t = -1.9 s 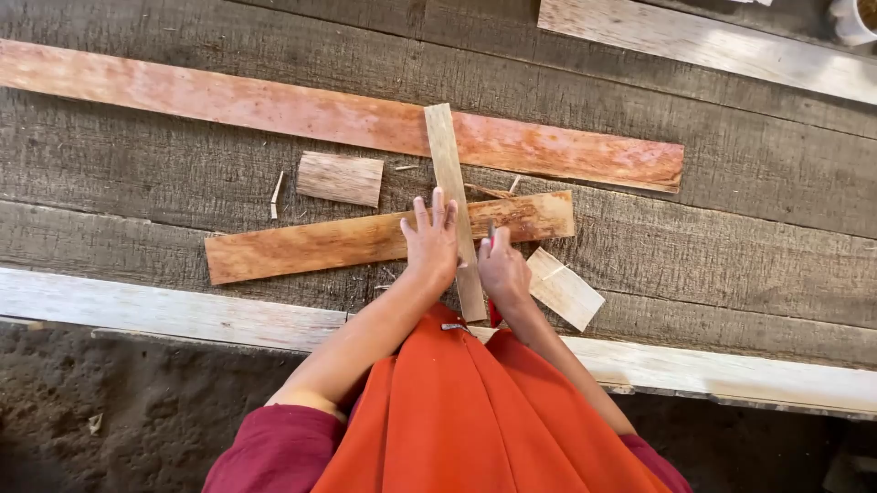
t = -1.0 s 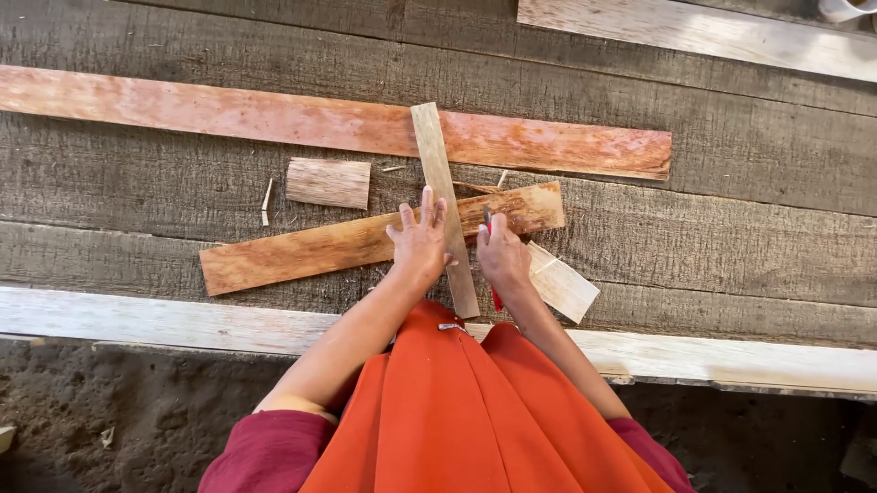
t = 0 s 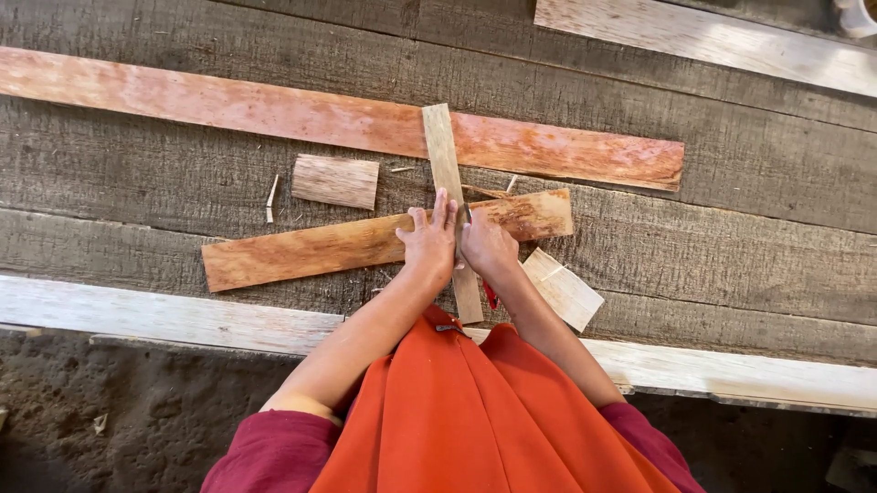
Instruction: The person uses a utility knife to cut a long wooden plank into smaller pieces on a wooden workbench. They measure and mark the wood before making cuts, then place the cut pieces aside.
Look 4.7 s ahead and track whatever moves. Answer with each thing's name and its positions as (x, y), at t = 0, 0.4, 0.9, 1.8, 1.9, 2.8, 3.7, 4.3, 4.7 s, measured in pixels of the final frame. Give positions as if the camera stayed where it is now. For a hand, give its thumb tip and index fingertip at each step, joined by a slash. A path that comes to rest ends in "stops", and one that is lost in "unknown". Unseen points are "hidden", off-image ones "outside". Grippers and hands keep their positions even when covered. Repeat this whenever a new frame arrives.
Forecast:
red utility knife: (486, 282) (495, 289) (496, 294) (501, 297) (502, 304) (488, 275) (520, 280) (520, 280) (512, 280)
short mottled orange wood piece: (522, 216) (522, 216) (522, 216) (522, 216) (522, 216) (522, 216) (522, 216) (522, 227) (558, 236)
right hand: (464, 226)/(471, 228) (467, 236)/(473, 234) (472, 235)/(479, 237) (465, 253)/(477, 250) (470, 257)/(481, 258) (461, 227)/(466, 225) (539, 232)/(559, 220) (561, 220)/(561, 214) (502, 254)/(516, 241)

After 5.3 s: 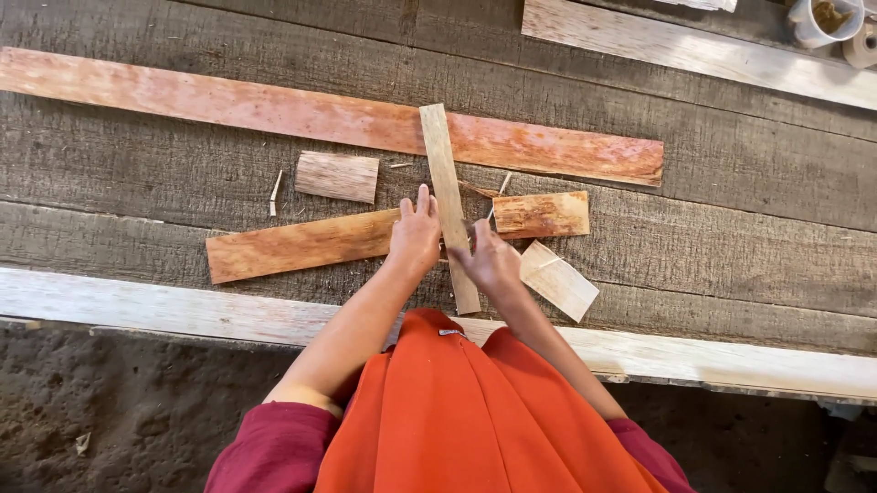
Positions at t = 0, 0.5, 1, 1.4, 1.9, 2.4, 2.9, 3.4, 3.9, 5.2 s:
red utility knife: (518, 269) (529, 269) (490, 289) (493, 297) (485, 242) (489, 270) stops
narrow wooden straightedge: (451, 208) (509, 187) (508, 186) (508, 186) (508, 186) (508, 186) (508, 186) (508, 186) (493, 188) (484, 199)
orange-brown wooden plank: (336, 238) (334, 240) (333, 240) (332, 238) (333, 239) (363, 233) (369, 224) (362, 215) (353, 200) (435, 136)
left hand: (435, 252)/(429, 203) (442, 251)/(434, 202) (442, 235)/(438, 203) (443, 236)/(438, 203) (441, 232)/(437, 206) (446, 200)/(445, 192) (424, 192)/(431, 186) (420, 184)/(427, 178) (416, 171)/(419, 164) (422, 144)/(412, 126)
right hand: (446, 249)/(468, 240) (512, 226)/(523, 221) (460, 229)/(468, 232) (468, 234)/(469, 241) (473, 240)/(482, 242) (488, 207)/(488, 198) (502, 199)/(507, 191) (497, 197)/(509, 192) (491, 225)/(506, 200) (486, 181)/(482, 166)

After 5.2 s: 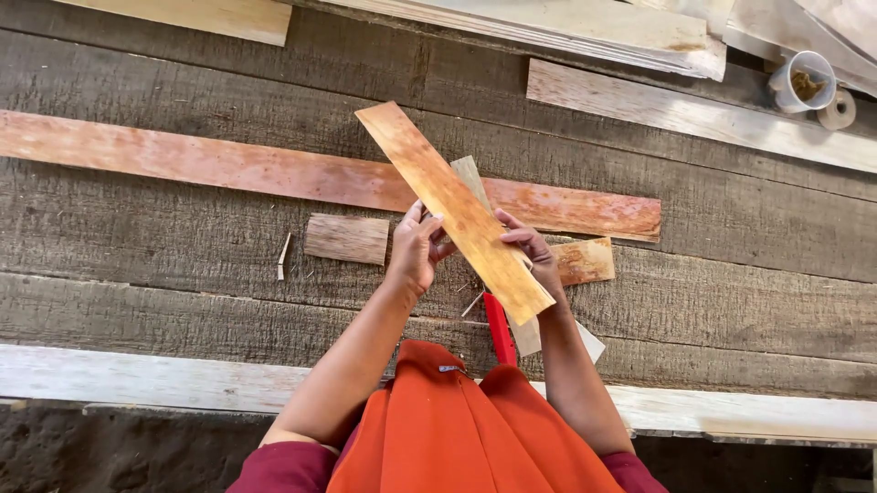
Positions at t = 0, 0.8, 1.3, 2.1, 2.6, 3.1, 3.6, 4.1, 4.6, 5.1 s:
orange-brown wooden plank: (455, 210) (431, 107) (414, 68) (415, 58) (413, 51) (409, 50) (410, 48) (412, 42) stops
left hand: (443, 217)/(429, 195) (397, 126)/(395, 132) (388, 85)/(386, 90) (385, 82)/(371, 58) (385, 74)/(367, 49) (386, 72)/(365, 50) (388, 68)/(367, 46) (392, 65)/(371, 39) (389, 72)/(378, 50) (389, 71)/(379, 44)
right hand: (507, 257)/(503, 240) (486, 131)/(491, 139) (470, 91)/(461, 107) (472, 109)/(484, 96) (473, 104)/(479, 95) (501, 103)/(518, 92) (495, 104)/(501, 97) (474, 97)/(479, 84) (479, 104)/(480, 97) (478, 102)/(481, 86)

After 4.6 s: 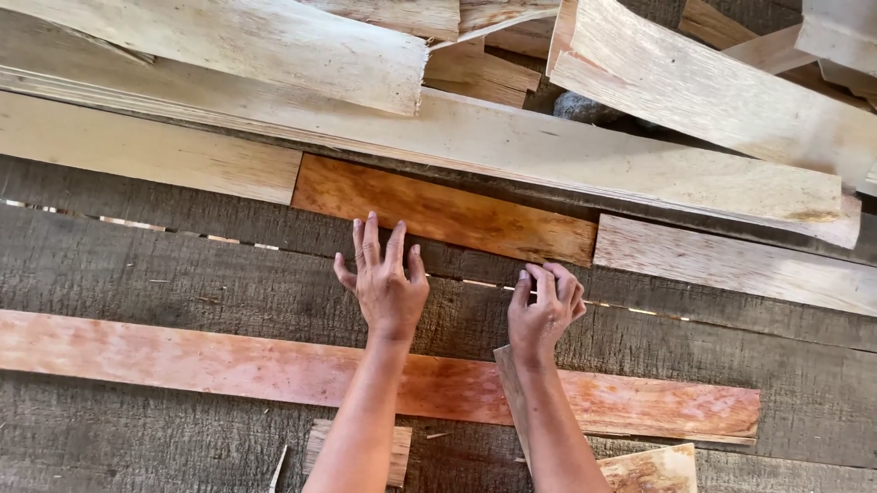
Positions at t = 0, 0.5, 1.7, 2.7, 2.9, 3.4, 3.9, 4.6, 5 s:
orange-brown wooden plank: (444, 212) (444, 210) (446, 206) (445, 205) (446, 206) (446, 205) (464, 207) (465, 206) outside
left hand: (414, 248)/(402, 224) (415, 248)/(403, 219) (416, 248)/(407, 215) (416, 248)/(406, 215) (416, 248)/(407, 215) (536, 271)/(541, 236) (565, 280)/(575, 251) (559, 285)/(573, 253) (494, 268)/(483, 232)
right hand: (526, 275)/(528, 270) (525, 276)/(530, 262) (526, 274)/(535, 253) (527, 272)/(536, 252) (527, 273)/(536, 251) (584, 289)/(604, 274) stops

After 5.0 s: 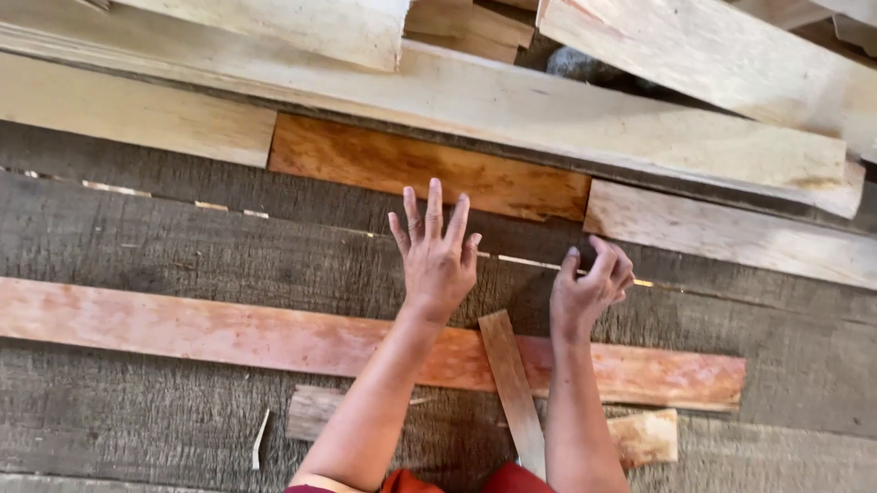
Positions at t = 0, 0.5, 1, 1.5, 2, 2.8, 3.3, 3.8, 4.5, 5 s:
red utility knife: (507, 470) (507, 470) (515, 484) (558, 448) (508, 414) (600, 426) (608, 489) (632, 430) (647, 472) (638, 439)
narrow wooden straightedge: (522, 411) (522, 411) (507, 422) (518, 459) (513, 445) (433, 443) stops
short mottled orange wood piece: (636, 438) (636, 438) (636, 438) (636, 438) (636, 438) (636, 438) (636, 438) (596, 443) (654, 478) (663, 491)
short pinkish wood piece: (327, 415) (327, 415) (327, 415) (327, 415) (344, 419) outside outside (510, 482) outside hidden
left hand: (478, 235)/(467, 197) (470, 421)/(465, 410) (484, 484)/(494, 461) (424, 486)/(436, 469) (345, 457)/(344, 401) outside outside/(534, 477) (514, 484)/(494, 465) outside (532, 447)/(526, 446)
right hand: (571, 256)/(591, 242) (516, 407)/(537, 389) outside/(524, 482) outside/(559, 484) (488, 462)/(504, 440) (595, 484)/(602, 449) outside (625, 483)/(625, 468) outside outside/(639, 485)

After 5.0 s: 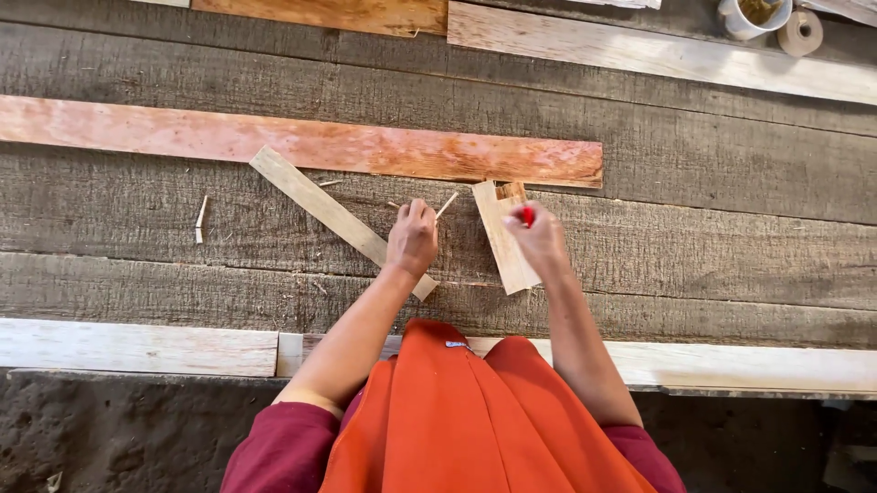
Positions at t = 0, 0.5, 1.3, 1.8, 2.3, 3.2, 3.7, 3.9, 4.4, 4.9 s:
red utility knife: (526, 218) (476, 255) (509, 241) (399, 213) (255, 215) (358, 193) (435, 208) (510, 227) (374, 228) (423, 189)
narrow wooden straightedge: (343, 223) (343, 223) (343, 223) (343, 223) (343, 223) (343, 223) (343, 223) (343, 223) (341, 225) (409, 160)
short mottled orange wood piece: (511, 194) (518, 209) (514, 200) (550, 241) stops
short pale wood piece: (507, 241) (512, 232) (506, 233) (550, 222) stops
bent wood sliver: (200, 219) (200, 219) (200, 219) (200, 219) (193, 204) hidden hidden (427, 211) (428, 211) hidden
straight wood sliver: (447, 205) (460, 207) (540, 204) (564, 213) stops
left hand: (433, 225)/(427, 223) (460, 216)/(456, 220) (429, 238)/(432, 238) (324, 235)/(328, 228) (193, 212)/(191, 221) (204, 232)/(206, 229) (361, 201)/(360, 198) (409, 223)/(419, 217) (350, 238)/(351, 237) (298, 164)/(290, 142)
right hand: (504, 226)/(509, 219) (468, 201)/(464, 218) (473, 230)/(486, 201) (393, 215)/(395, 205) (233, 212)/(234, 201) (342, 190)/(338, 188) (423, 198)/(422, 192) (499, 221)/(509, 200) (362, 254)/(374, 230) (403, 197)/(416, 192)

